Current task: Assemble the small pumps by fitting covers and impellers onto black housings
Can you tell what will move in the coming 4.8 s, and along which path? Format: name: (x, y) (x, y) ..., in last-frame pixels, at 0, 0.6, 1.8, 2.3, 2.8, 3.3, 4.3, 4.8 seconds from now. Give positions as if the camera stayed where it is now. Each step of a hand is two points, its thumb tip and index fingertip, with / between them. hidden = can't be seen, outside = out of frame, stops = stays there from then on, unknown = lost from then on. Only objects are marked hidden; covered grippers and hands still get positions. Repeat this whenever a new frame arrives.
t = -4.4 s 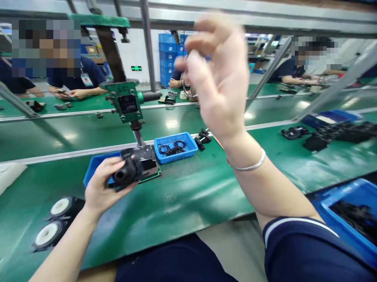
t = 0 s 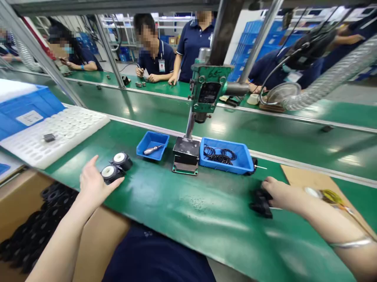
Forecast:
black pump housing with white impeller: (110, 173) (170, 196) (184, 191) stops
black pump cover with white shaft: hidden (224, 178) (206, 177) (207, 179) (218, 175) (218, 174) stops
left hand: (123, 174)/(98, 154) (175, 206)/(175, 183) unknown

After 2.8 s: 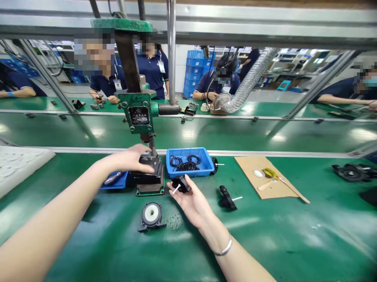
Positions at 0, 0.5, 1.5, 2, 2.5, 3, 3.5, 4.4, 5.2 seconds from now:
black pump housing with white impeller: (152, 215) (152, 215) (152, 215) (152, 215) (152, 215) (151, 214) (149, 216) (143, 218) (141, 220)
black pump cover with white shaft: (181, 185) (181, 183) (179, 185) (179, 185) (178, 185) (175, 186) (147, 200) (148, 209) (150, 210)
left hand: (154, 169)/(155, 154) (155, 178)/(162, 160) (157, 179)/(162, 159) (156, 180)/(163, 158) (157, 180)/(163, 154) (154, 230)/(154, 197) (153, 227)/(148, 193) (154, 226)/(149, 195) (153, 226)/(150, 204)
right hand: (184, 176)/(180, 179) (185, 175)/(180, 179) (182, 176)/(177, 179) (181, 176)/(177, 179) (180, 176)/(176, 180) (178, 176)/(170, 182) (146, 197)/(146, 195) (147, 215)/(149, 203) (148, 216)/(153, 207)

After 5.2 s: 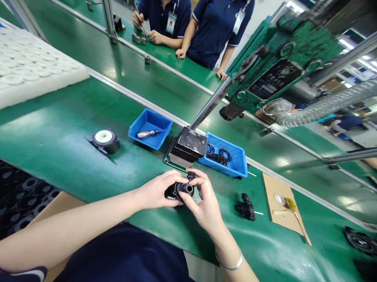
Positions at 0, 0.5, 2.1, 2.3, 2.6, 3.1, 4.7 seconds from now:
black pump housing with white impeller: (173, 192) (173, 192) (207, 134) (208, 134) (208, 134) (207, 134) hidden
black pump cover with white shaft: (185, 188) (185, 188) (213, 127) (214, 127) (214, 128) (213, 129) hidden
press lever with red grip: (339, 64) (339, 64) hidden hidden hidden hidden (344, 55)
left hand: (182, 202)/(188, 183) (181, 203)/(187, 183) (214, 145)/(209, 124) stops

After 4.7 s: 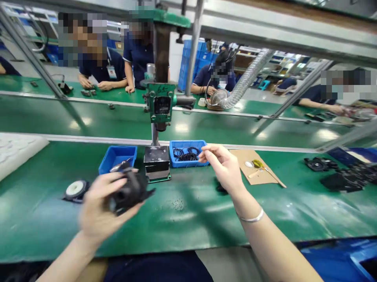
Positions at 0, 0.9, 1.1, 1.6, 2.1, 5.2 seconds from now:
right hand: (205, 154)/(202, 152) (164, 202)/(167, 178) (164, 202)/(167, 178) (164, 202)/(167, 178) (164, 203)/(167, 179) (256, 177)/(252, 171)

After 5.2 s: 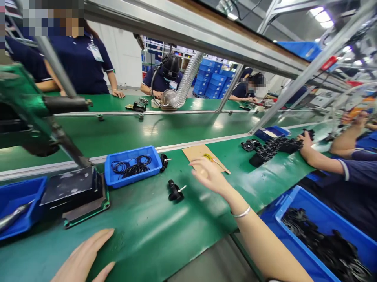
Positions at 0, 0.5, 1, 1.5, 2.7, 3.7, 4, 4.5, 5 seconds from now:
black pump housing with white impeller: outside outside outside (69, 255) (76, 255) (64, 264) (65, 263) (64, 267) (60, 271)
black pump cover with white shaft: (176, 192) (174, 180) (140, 207) (103, 216) (92, 209) (52, 249) (58, 253) (64, 253) (64, 255)
right hand: (196, 173)/(193, 167) (176, 187)/(172, 188) (135, 207)/(136, 201) (104, 202)/(99, 209) (91, 196)/(88, 204) (43, 263)/(50, 245) (52, 268)/(56, 247) (58, 267)/(66, 248) (60, 265)/(66, 249)

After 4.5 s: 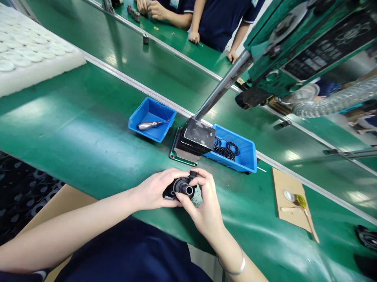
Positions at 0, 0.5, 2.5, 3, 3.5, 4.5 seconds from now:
black pump housing with white impeller: (173, 190) (171, 191) (217, 124) (213, 124) stops
black pump cover with white shaft: (185, 187) (184, 188) (225, 117) (221, 117) stops
left hand: (180, 201)/(188, 176) (180, 203)/(188, 184) (226, 140)/(220, 114) (220, 138)/(215, 113) (220, 139)/(216, 112) (218, 140)/(219, 113)

